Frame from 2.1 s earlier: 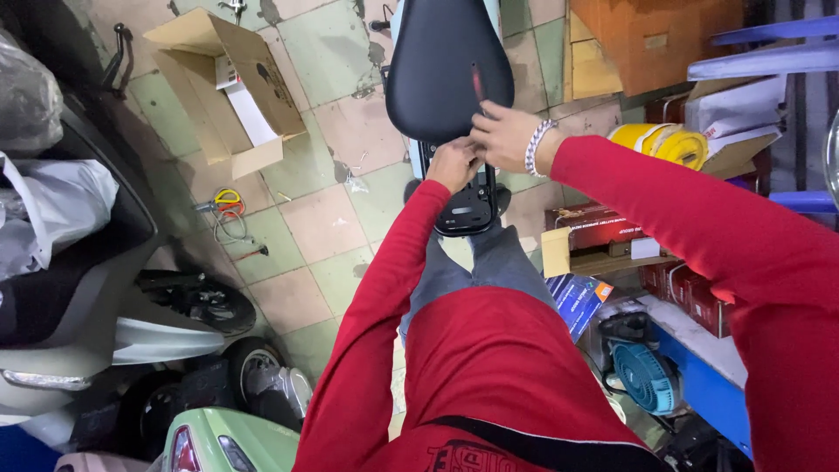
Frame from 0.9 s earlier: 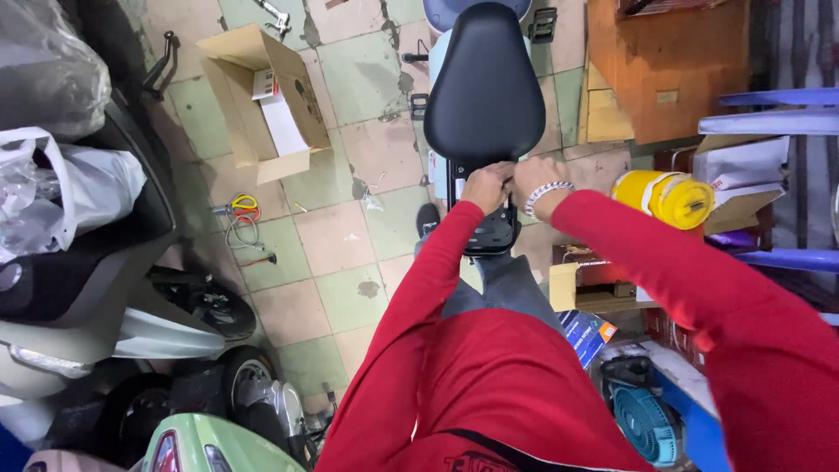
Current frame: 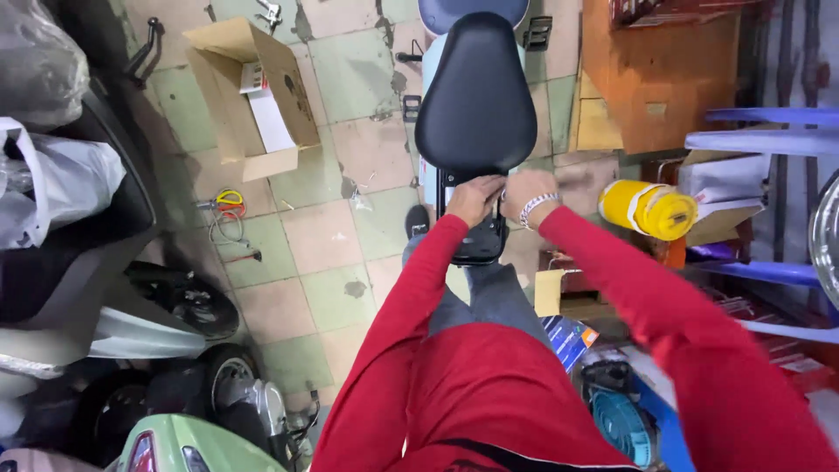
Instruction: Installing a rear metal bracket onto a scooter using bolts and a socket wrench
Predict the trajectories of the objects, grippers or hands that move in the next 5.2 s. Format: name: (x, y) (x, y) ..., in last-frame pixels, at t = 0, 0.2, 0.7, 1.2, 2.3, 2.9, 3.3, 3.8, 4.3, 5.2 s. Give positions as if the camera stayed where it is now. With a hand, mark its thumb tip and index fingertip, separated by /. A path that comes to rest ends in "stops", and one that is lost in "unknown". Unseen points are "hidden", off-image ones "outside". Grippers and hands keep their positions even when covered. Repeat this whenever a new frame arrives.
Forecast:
ratchet socket wrench with red and black handle: (509, 195) (528, 154) (514, 199) (512, 177) (468, 180) (465, 183) (447, 139) (467, 190) (434, 235) (470, 203)
left hand: (501, 190)/(507, 181) (499, 193)/(506, 184) (504, 199)/(510, 183) (489, 183)/(490, 171) (458, 188)/(461, 176) (462, 188)/(465, 175) (457, 186)/(459, 182) (465, 190)/(466, 176) (440, 196)/(446, 196) (459, 199)/(463, 183)
right hand: (503, 197)/(513, 197) (511, 198)/(515, 192) (495, 205)/(502, 211) (488, 189)/(503, 178) (468, 195)/(474, 193) (466, 195)/(474, 183) (466, 186)/(462, 179) (459, 203)/(472, 198) (430, 193)/(448, 204) (447, 212)/(461, 212)

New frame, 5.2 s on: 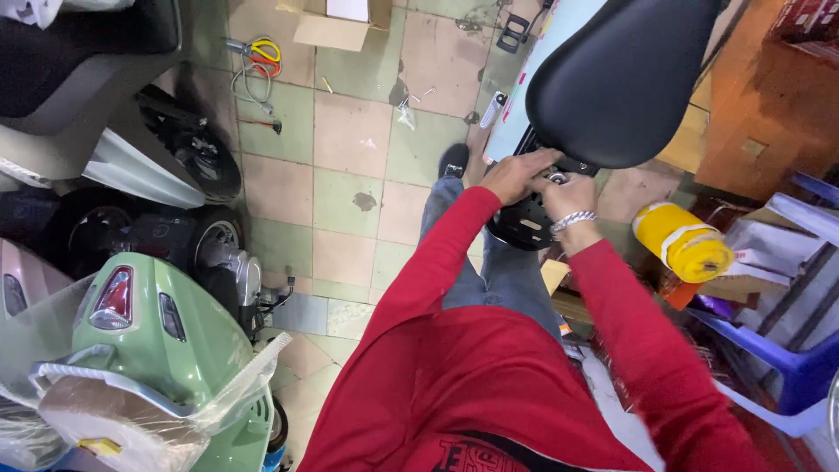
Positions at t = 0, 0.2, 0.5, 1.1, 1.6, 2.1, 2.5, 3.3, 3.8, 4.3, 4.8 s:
ratchet socket wrench with red and black handle: (558, 181) (560, 181) (585, 169) (564, 176) (547, 240) (517, 232) (569, 185) (528, 222) (562, 190) (504, 234) (561, 177)
left hand: (546, 171)/(560, 156) (544, 171)/(559, 157) (544, 165)/(547, 157) (519, 189)/(520, 186) (522, 203)/(535, 186) (520, 207)/(529, 194) (522, 208)/(533, 195) (521, 215)/(529, 202) (522, 211)/(523, 203) (519, 214)/(527, 197) (528, 203)/(532, 192)
right hand: (529, 181)/(542, 185) (528, 177)/(540, 182) (551, 173)/(568, 164) (523, 198)/(528, 184) (512, 205)/(526, 216) (512, 203)/(519, 216) (532, 228)/(539, 214) (512, 220)/(517, 229) (528, 233)/(534, 220) (496, 220)/(510, 235) (534, 222)/(533, 210)

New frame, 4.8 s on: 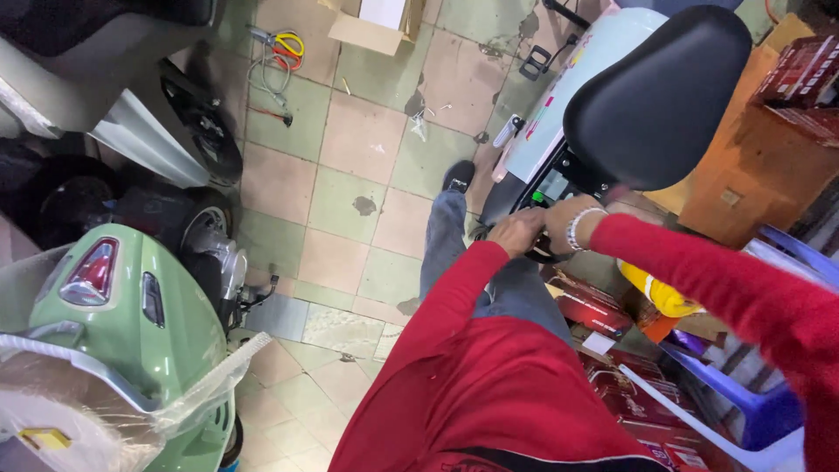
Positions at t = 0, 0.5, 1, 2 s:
ratchet socket wrench with red and black handle: (585, 206) (551, 236) (529, 263) (548, 248)
left hand: (547, 227)/(552, 217) (548, 231)/(555, 216) (531, 236)/(544, 222) (548, 249)/(554, 216)
right hand: (554, 246)/(553, 234) (544, 259)/(552, 256) (520, 245)/(538, 260) (524, 251)/(537, 248)

